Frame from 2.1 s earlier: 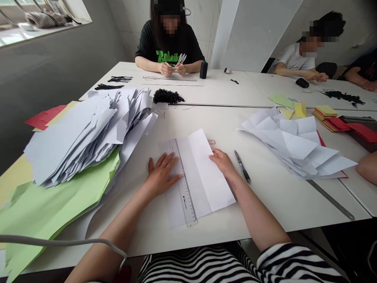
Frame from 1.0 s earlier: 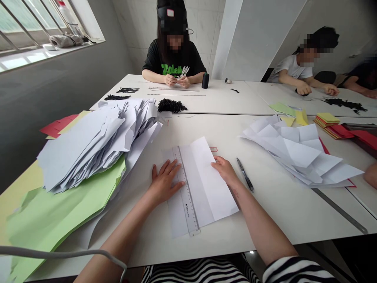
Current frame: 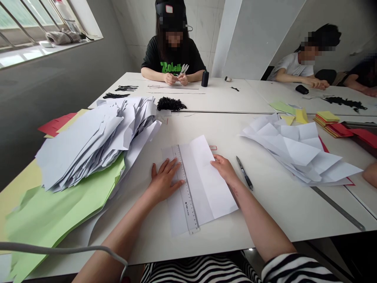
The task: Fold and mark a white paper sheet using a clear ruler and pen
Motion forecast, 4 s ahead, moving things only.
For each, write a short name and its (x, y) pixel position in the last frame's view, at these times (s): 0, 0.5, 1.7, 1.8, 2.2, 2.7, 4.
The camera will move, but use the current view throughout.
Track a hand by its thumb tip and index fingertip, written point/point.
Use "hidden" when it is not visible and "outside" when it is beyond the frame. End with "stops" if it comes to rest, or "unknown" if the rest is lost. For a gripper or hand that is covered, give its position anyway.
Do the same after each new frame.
right hand: (212, 163)/(208, 158) (212, 163)/(208, 158) (212, 163)/(208, 159) (212, 163)/(208, 158) (212, 163)/(208, 159) (212, 163)/(208, 158) (211, 162)/(206, 166)

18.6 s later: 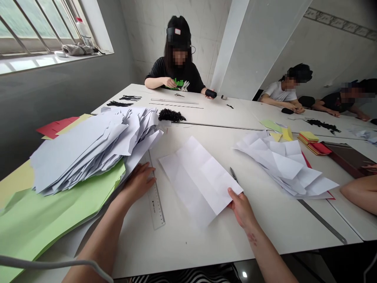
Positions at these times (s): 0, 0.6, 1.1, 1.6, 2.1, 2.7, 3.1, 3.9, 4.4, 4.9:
creased white paper sheet: (199, 179) (203, 195) (193, 198) (194, 206) (195, 206) (188, 209) stops
left hand: (153, 179)/(155, 171) (171, 183)/(175, 177) (189, 217)/(198, 193) (206, 214)/(207, 194) (211, 215)/(213, 192) (206, 208)/(211, 187) (206, 206)/(208, 186) (207, 206)/(208, 186) (205, 206)/(208, 187) (201, 205)/(207, 191)
right hand: (229, 188)/(225, 182) (232, 177)/(227, 178) (229, 173)/(225, 170) (232, 188)/(230, 169) (236, 183)/(224, 181) (216, 197)/(207, 184) (223, 196)/(211, 181) (242, 226)/(225, 209) (224, 196)/(215, 187) (213, 177)/(205, 172)

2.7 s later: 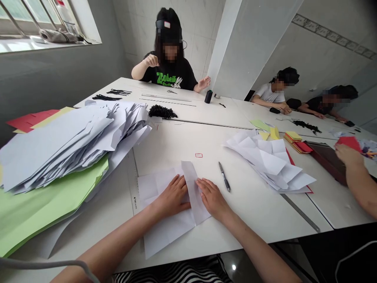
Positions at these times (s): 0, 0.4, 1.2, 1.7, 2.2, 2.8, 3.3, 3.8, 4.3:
creased white paper sheet: (174, 206) (175, 206) (173, 205) (174, 205) (173, 206) (172, 186) (177, 178) (172, 206) (177, 203)
left hand: (193, 204)/(198, 184) (193, 203)/(196, 183) (194, 203)/(196, 183) (192, 203)/(195, 184) (188, 202)/(195, 187) (181, 197)/(192, 184) (182, 193)/(193, 182) (190, 201)/(196, 185) (194, 203)/(198, 184)
right hand: (204, 194)/(195, 181) (210, 192)/(198, 178) (227, 221)/(211, 205) (211, 192)/(202, 183) (201, 174)/(194, 170) (192, 163)/(188, 160) (198, 172)/(192, 168) (221, 207)/(209, 202) (210, 218)/(214, 196)

